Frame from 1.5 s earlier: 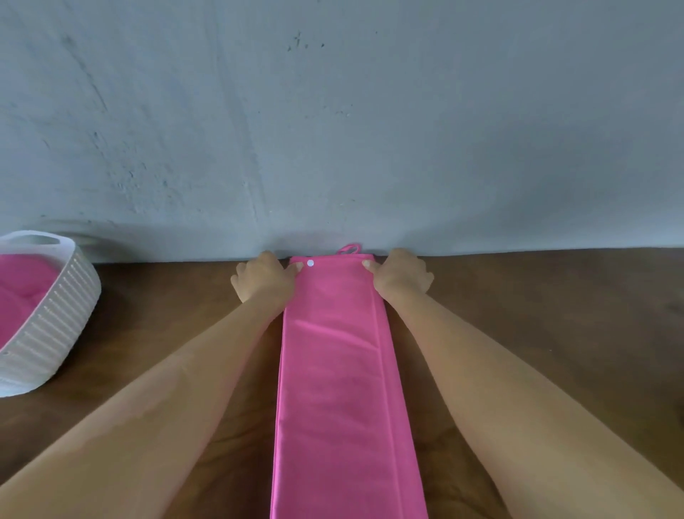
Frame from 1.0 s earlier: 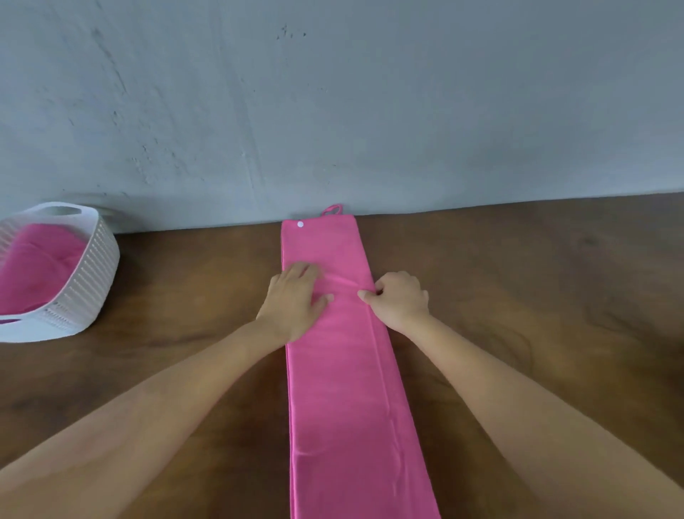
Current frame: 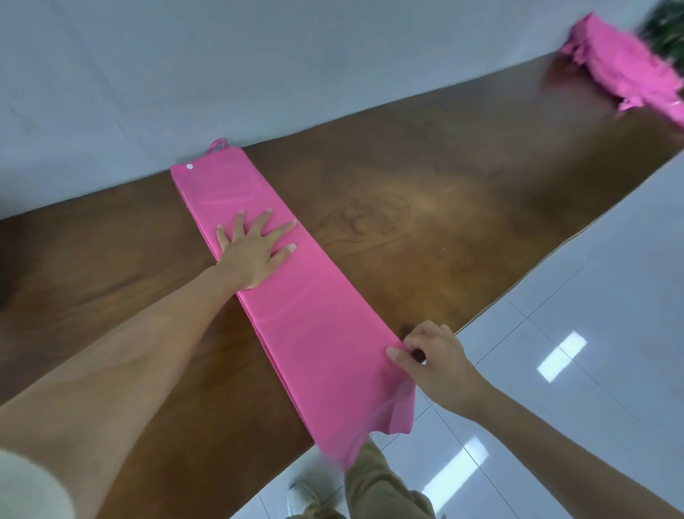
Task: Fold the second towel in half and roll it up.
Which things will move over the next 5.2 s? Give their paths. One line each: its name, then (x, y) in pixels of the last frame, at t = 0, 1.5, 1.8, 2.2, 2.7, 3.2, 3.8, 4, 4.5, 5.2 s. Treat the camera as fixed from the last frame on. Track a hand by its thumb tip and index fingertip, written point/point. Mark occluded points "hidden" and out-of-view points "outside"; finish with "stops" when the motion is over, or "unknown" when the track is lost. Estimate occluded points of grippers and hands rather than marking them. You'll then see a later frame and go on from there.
pink towel with hanging loop: (299, 300) (337, 266) (341, 265) (332, 266) (321, 269) (315, 270) (313, 269) (330, 268) (348, 260) (355, 257)
left hand: (292, 244)/(292, 221) (290, 253)/(259, 238) (324, 256)/(311, 231) (270, 269)/(252, 237) (145, 280)/(113, 253) (246, 265)/(228, 237) (355, 248)/(340, 222) (357, 249)/(340, 222) (360, 246)/(340, 224) (396, 260)/(357, 248)
right hand: (385, 350)/(409, 368) (420, 206)/(423, 205) (358, 228)/(352, 213) (313, 259)/(326, 225) (311, 261)/(322, 226) (321, 253)/(331, 223) (408, 243)/(411, 215) (459, 233)/(461, 207) (490, 225)/(484, 199) (478, 209)/(468, 183)

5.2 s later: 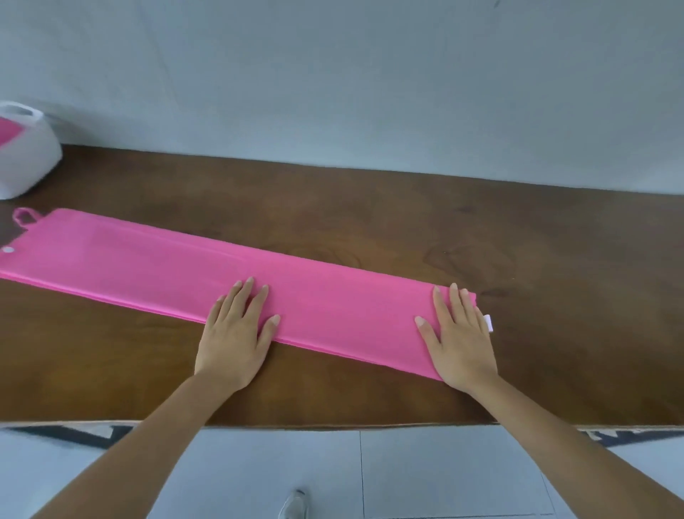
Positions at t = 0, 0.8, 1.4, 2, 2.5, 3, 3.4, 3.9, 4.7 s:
pink towel with hanging loop: (240, 289) (251, 296) (335, 298) (375, 292) (364, 292) (378, 296) (379, 298) (373, 298) (368, 296)
left hand: (274, 315)/(262, 285) (317, 403)/(283, 377) (454, 356)/(420, 350) (484, 337)/(468, 334) (471, 333)/(465, 335) (487, 346)/(478, 360) (464, 342)/(465, 351) (465, 360)/(468, 361) (454, 349)/(449, 367)
right hand: (422, 316)/(440, 285) (423, 318)/(442, 289) (474, 334)/(444, 299) (496, 313)/(484, 321) (479, 324)/(464, 318) (469, 328)/(465, 326) (461, 320)/(460, 315) (474, 324)/(464, 324) (465, 309)/(455, 308)

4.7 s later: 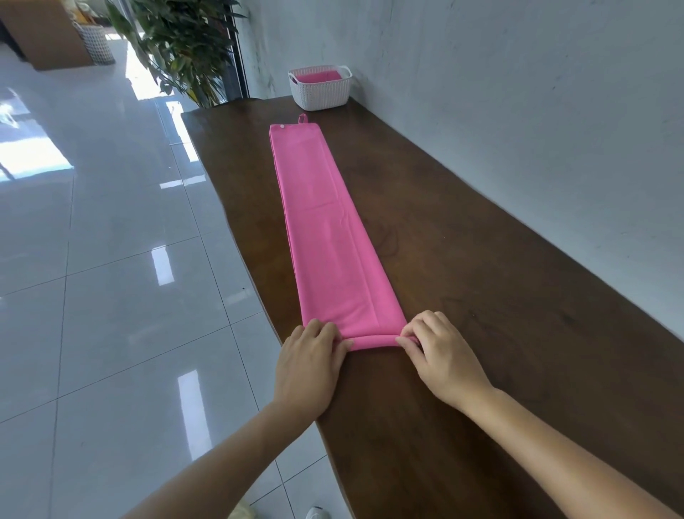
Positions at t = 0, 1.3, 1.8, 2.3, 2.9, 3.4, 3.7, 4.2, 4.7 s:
pink towel with hanging loop: (327, 231) (323, 223) (320, 218) (317, 210) (311, 202) (308, 193) (304, 189) (298, 185) (296, 188)
left hand: (349, 338)/(336, 347) (344, 306)/(332, 310) (340, 309)/(335, 305) (334, 281)/(325, 284) (327, 289)/(323, 271) (318, 255)/(314, 256) (310, 241)/(305, 239) (309, 255)/(306, 251) (291, 234)/(285, 244)
right hand: (399, 336)/(404, 340) (389, 300)/(400, 302) (387, 294)/(397, 297) (385, 282)/(391, 285) (377, 256)/(392, 262) (366, 253)/(378, 255) (362, 236)/(376, 254) (359, 224)/(374, 234) (339, 227)/(353, 234)

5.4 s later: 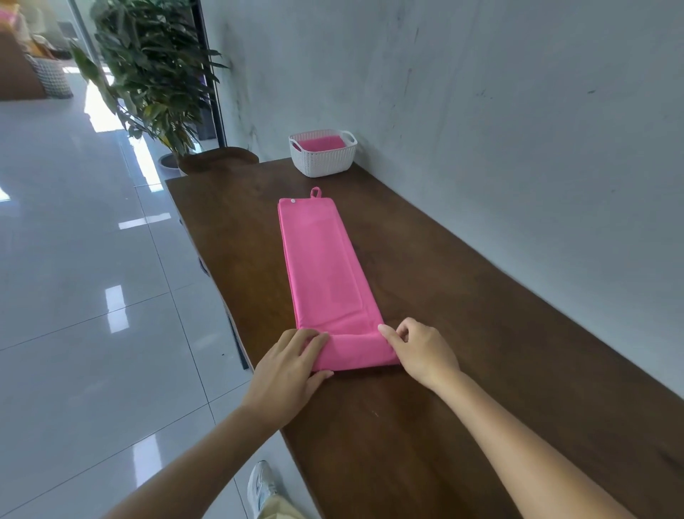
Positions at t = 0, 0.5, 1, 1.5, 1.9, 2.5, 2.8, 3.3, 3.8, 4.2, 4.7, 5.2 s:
pink towel with hanging loop: (329, 289) (322, 298) (321, 290) (321, 284) (320, 304) (318, 300) (318, 297) (312, 316) (312, 307) (311, 302) (308, 323) (308, 317)
left hand: (333, 369)/(324, 337) (305, 350)/(308, 346) (300, 342)/(300, 331) (308, 334)/(305, 312) (301, 342)/(292, 349) (299, 336)/(302, 317) (302, 342)/(301, 306) (296, 341)/(297, 333) (292, 322)/(294, 314) (299, 334)/(296, 298) (293, 333)/(291, 328) (293, 333)/(294, 311)
right hand: (382, 323)/(400, 342) (367, 356)/(374, 336) (364, 320)/(377, 349) (350, 327)/(361, 314) (351, 353)/(361, 333) (347, 313)/(366, 327) (344, 310)/(356, 303) (343, 347)/(356, 323) (342, 303)/(352, 316) (346, 291)/(355, 297) (333, 344)/(345, 311) (338, 310)/(349, 303)

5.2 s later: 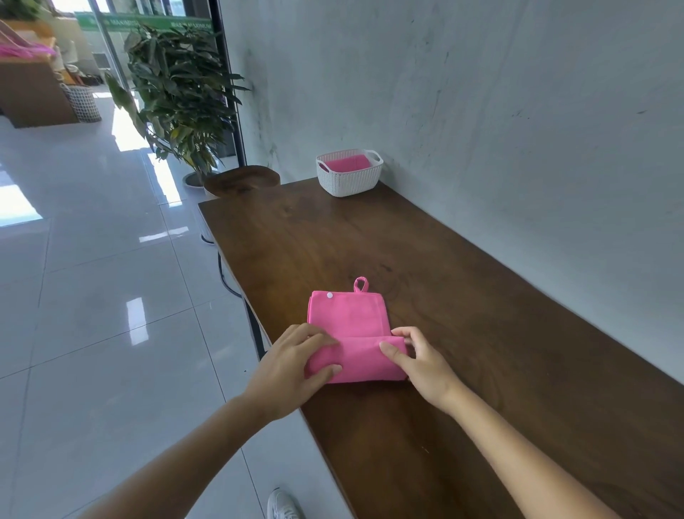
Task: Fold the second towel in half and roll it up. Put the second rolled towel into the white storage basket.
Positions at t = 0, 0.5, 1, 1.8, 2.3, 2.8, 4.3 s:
pink towel with hanging loop: (352, 347) (352, 338) (351, 368) (354, 345) (349, 350) (345, 344) (300, 381)
left hand: (339, 364)/(338, 341) (339, 368)/(343, 320) (338, 373)/(339, 340) (347, 368)/(344, 324) (340, 356)/(346, 326) (372, 375)/(365, 308) (315, 338)/(302, 325)
right hand: (383, 340)/(390, 331) (381, 326)/(390, 313) (376, 385)/(390, 338) (382, 318)/(388, 322) (376, 362)/(390, 328) (363, 330)/(386, 330) (353, 358)/(340, 367)

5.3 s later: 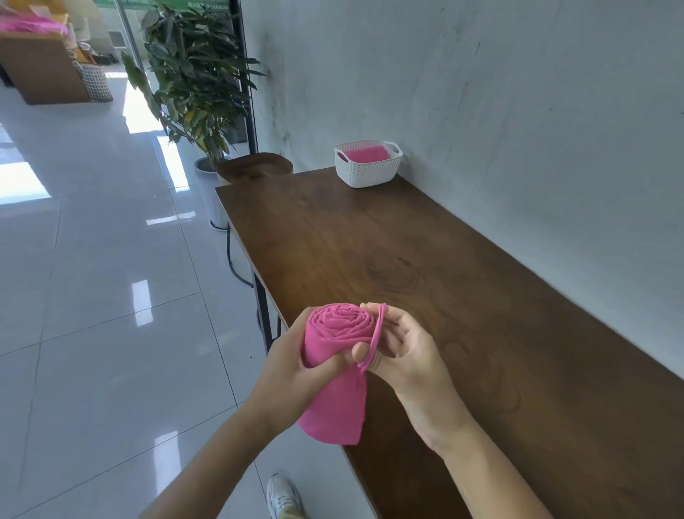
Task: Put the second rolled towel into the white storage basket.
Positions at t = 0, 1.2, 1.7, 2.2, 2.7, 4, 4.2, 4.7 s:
pink towel with hanging loop: (337, 372) (262, 250) (212, 218) (173, 207) (226, 190) (374, 140) (376, 148) (376, 149)
left hand: (362, 353)/(349, 318) (261, 268)/(273, 232) (208, 233)/(221, 205) (164, 216)/(184, 193) (224, 199)/(229, 179) (375, 139)/(368, 135) (375, 152)/(368, 144) (370, 155)/(372, 146)
right hand: (348, 354)/(365, 307) (282, 226)/(292, 209) (227, 201)/(233, 191) (192, 196)/(197, 188) (289, 207)/(295, 209) (351, 225)/(370, 218) stops

